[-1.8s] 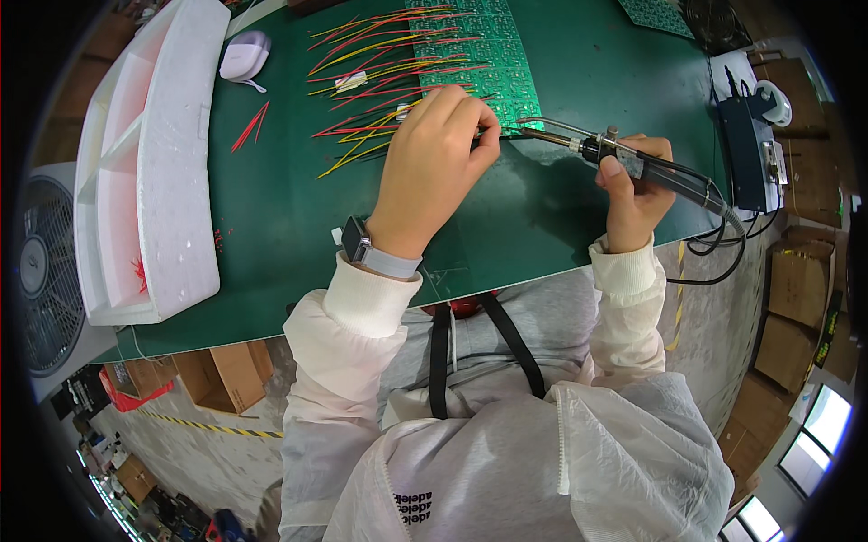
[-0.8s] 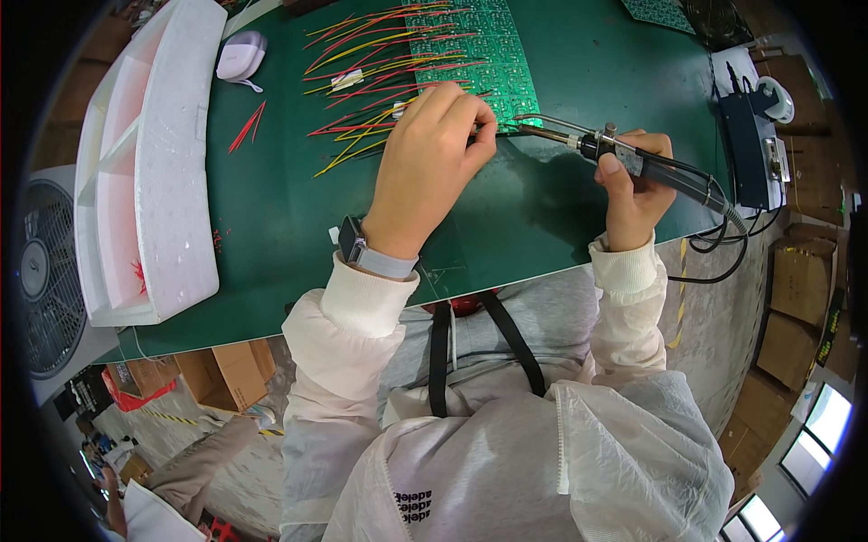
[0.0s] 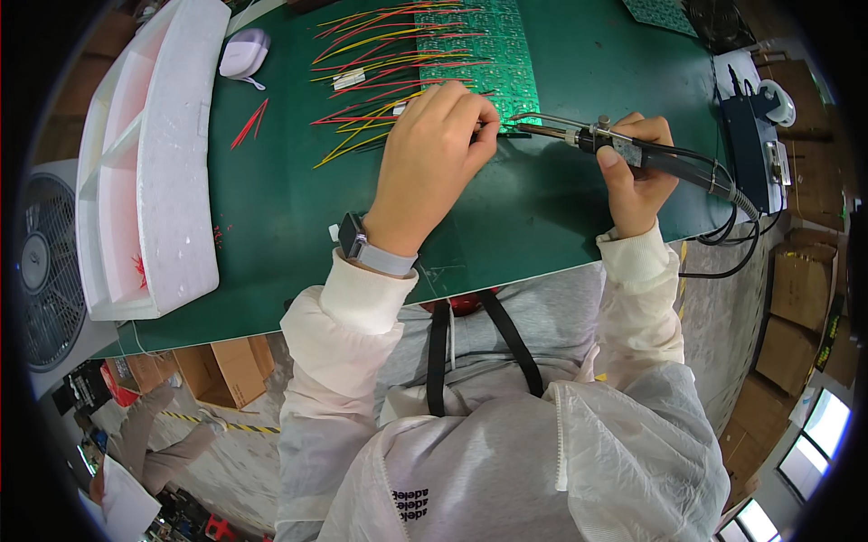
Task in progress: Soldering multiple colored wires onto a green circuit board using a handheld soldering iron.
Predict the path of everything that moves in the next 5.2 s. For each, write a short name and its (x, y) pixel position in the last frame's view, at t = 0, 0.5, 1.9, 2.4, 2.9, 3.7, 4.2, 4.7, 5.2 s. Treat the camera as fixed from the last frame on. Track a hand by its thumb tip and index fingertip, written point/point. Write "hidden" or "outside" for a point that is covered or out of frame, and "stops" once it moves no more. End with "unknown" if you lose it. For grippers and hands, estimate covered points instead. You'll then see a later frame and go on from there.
soldering iron: (635, 150) (633, 151) (669, 136) (660, 128) (647, 118) (645, 39) outside (559, 4) (569, 4)
green circuit board with wires: (479, 56) (479, 56) (479, 56) (479, 56) (479, 56) (479, 56) (472, 52) (456, 57) (453, 72)
red wire: (477, 131) hidden hidden hidden (423, 133) (423, 133) (423, 133) (438, 153) (438, 176)
right hand: (596, 147)/(616, 137) (596, 145)/(615, 137) (654, 129)/(666, 133) (643, 123)/(655, 122) (624, 105)/(637, 104) (624, 26)/(629, 33) outside outside outside

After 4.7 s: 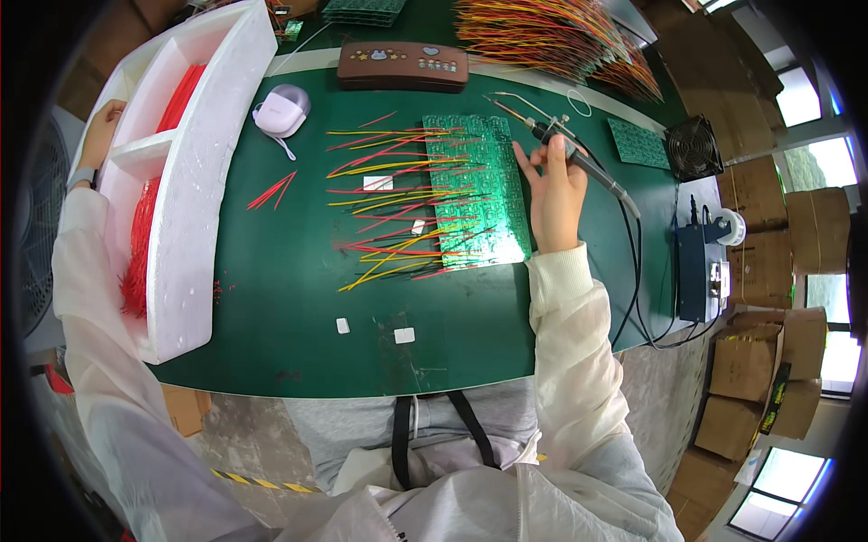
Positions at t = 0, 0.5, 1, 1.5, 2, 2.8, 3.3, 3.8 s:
soldering iron: (570, 149) (579, 152) (580, 143) (576, 149) (587, 163) (583, 173) stops
green circuit board with wires: (477, 187) (478, 204) stops
yellow wire: hidden hidden (122, 28) (434, 131) (442, 137) (454, 145) (454, 139) hidden
right hand: (559, 140)/(552, 138) (568, 143)/(562, 141) (565, 127)/(565, 134) (557, 133)/(561, 138) (559, 147)/(573, 149) (561, 160)/(570, 162) stops

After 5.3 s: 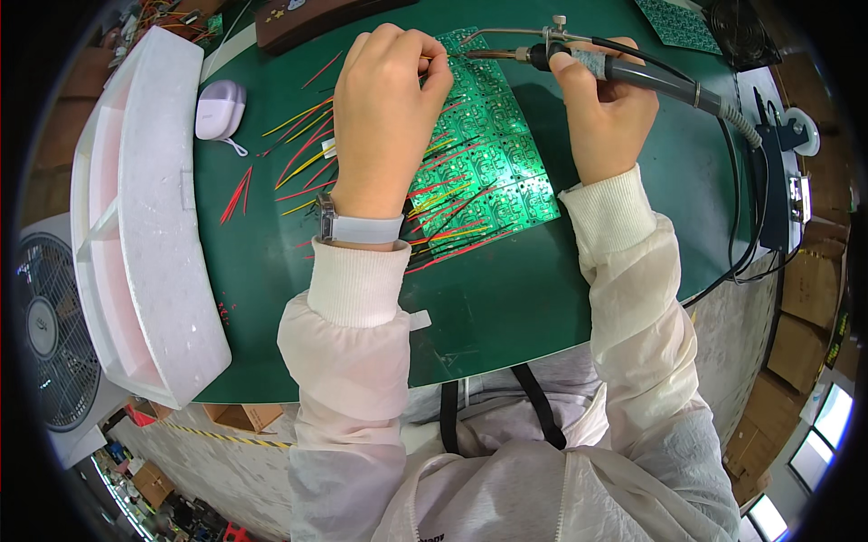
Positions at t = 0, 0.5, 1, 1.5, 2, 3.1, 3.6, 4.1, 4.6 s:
soldering iron: (602, 66) (622, 71) (620, 59) (611, 55) (611, 48) (623, 98) (627, 96) (630, 107) (627, 106)
left hand: (434, 65)/(430, 65) (440, 62)/(437, 58) (160, 174)/(125, 136) (108, 181)/(107, 170) (107, 188)/(108, 184) (429, 88)/(422, 83) (446, 90)/(443, 82) (451, 100)/(445, 97) (450, 96)/(444, 89)
right hand: (562, 58)/(576, 55) (584, 55)/(611, 62) (576, 37)/(600, 43) (570, 32)/(591, 37) (572, 26)/(594, 34) (583, 82)/(605, 82) (593, 81)/(615, 72) (600, 90)/(609, 95) (592, 87)/(600, 95)

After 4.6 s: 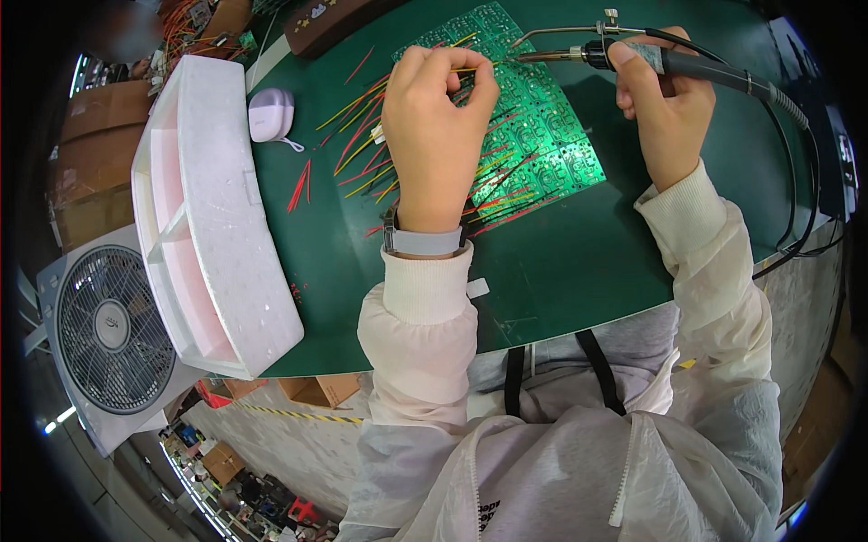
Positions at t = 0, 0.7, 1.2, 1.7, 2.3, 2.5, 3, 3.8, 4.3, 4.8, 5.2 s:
soldering iron: (654, 60) (650, 57) (647, 60) (647, 63) (639, 91) (635, 88) (663, 68) (636, 79) stops
right hand: (614, 45)/(626, 53) (614, 45)/(623, 45) (611, 47)/(620, 51) (611, 54)/(620, 52) (594, 85)/(619, 68) (594, 83)/(620, 70) (625, 53)/(645, 49) (594, 74)/(621, 66) stops

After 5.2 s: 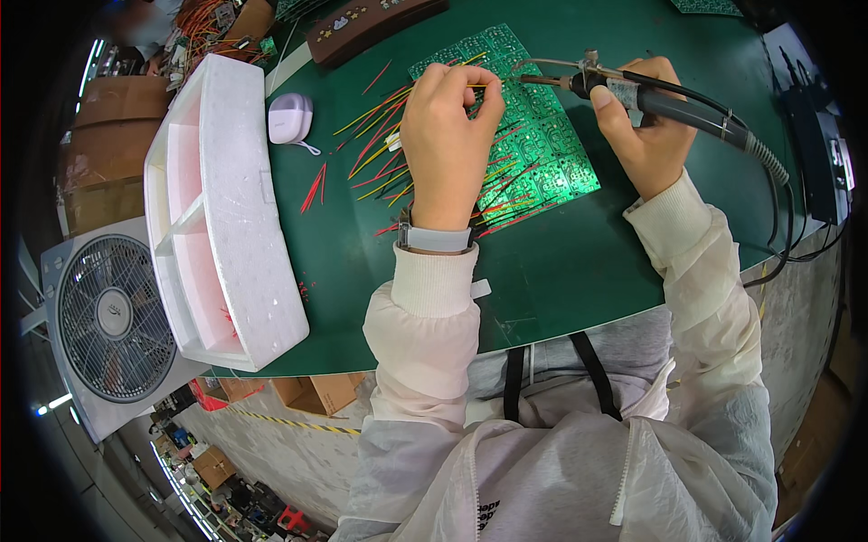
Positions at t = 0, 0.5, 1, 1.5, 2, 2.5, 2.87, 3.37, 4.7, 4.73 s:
soldering iron: (629, 95) (639, 89) (635, 74) (638, 65) (635, 61) (633, 54) (655, 52) (650, 74) (664, 118) (665, 116)
yellow wire: hidden hidden hidden hidden hidden hidden hidden (186, 173) (384, 66) (388, 68)
left hand: (495, 93)/(487, 91) (494, 92)/(489, 92) (496, 92)/(488, 90) (452, 77)/(442, 76) (460, 64)/(453, 64) (445, 62)/(440, 64) (162, 186)/(161, 182) (193, 185)/(192, 183) (378, 79)/(393, 62) (383, 79)/(399, 63)
right hand: (590, 89)/(619, 85) (601, 85)/(626, 81) (603, 67)/(623, 58) (595, 55)/(620, 56) (593, 52)/(617, 54) (594, 46)/(618, 49) (622, 42)/(637, 46) (609, 56)/(628, 53) (627, 95)/(650, 89) (629, 96)/(651, 90)

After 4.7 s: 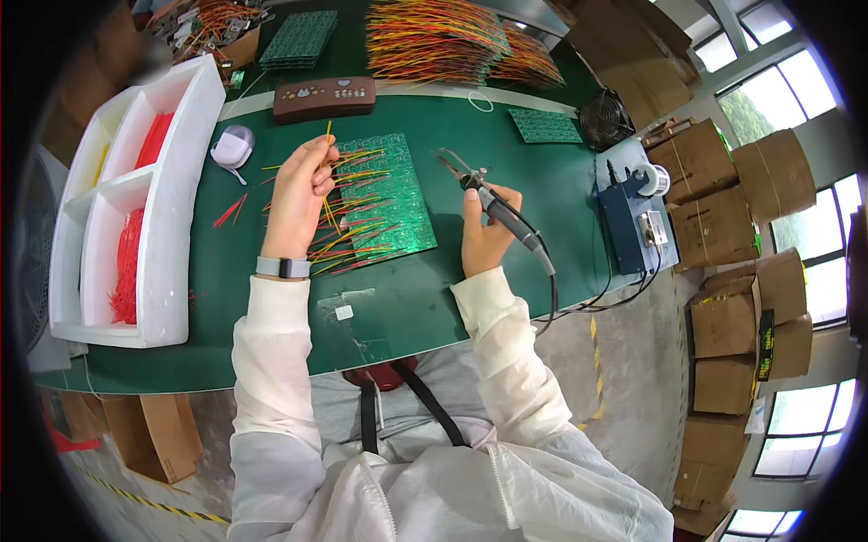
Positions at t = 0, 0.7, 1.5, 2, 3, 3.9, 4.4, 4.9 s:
soldering iron: (491, 203) (494, 221) (493, 213) (492, 211) (493, 208) (490, 220) stops
yellow wire: (327, 138) (382, 191) (382, 193) (383, 193) (384, 194) (398, 190) stops
left hand: (322, 144)/(334, 139) (384, 191)/(383, 188) (388, 192)/(385, 191) (388, 192)/(384, 192) (388, 191)/(387, 191) stops
right hand: (469, 190)/(485, 188) (466, 212)/(486, 211) (473, 198)/(481, 203) (474, 199)/(479, 203) (474, 198)/(477, 201) (466, 208)/(484, 211) (456, 212)/(479, 212) (456, 214)/(479, 215)

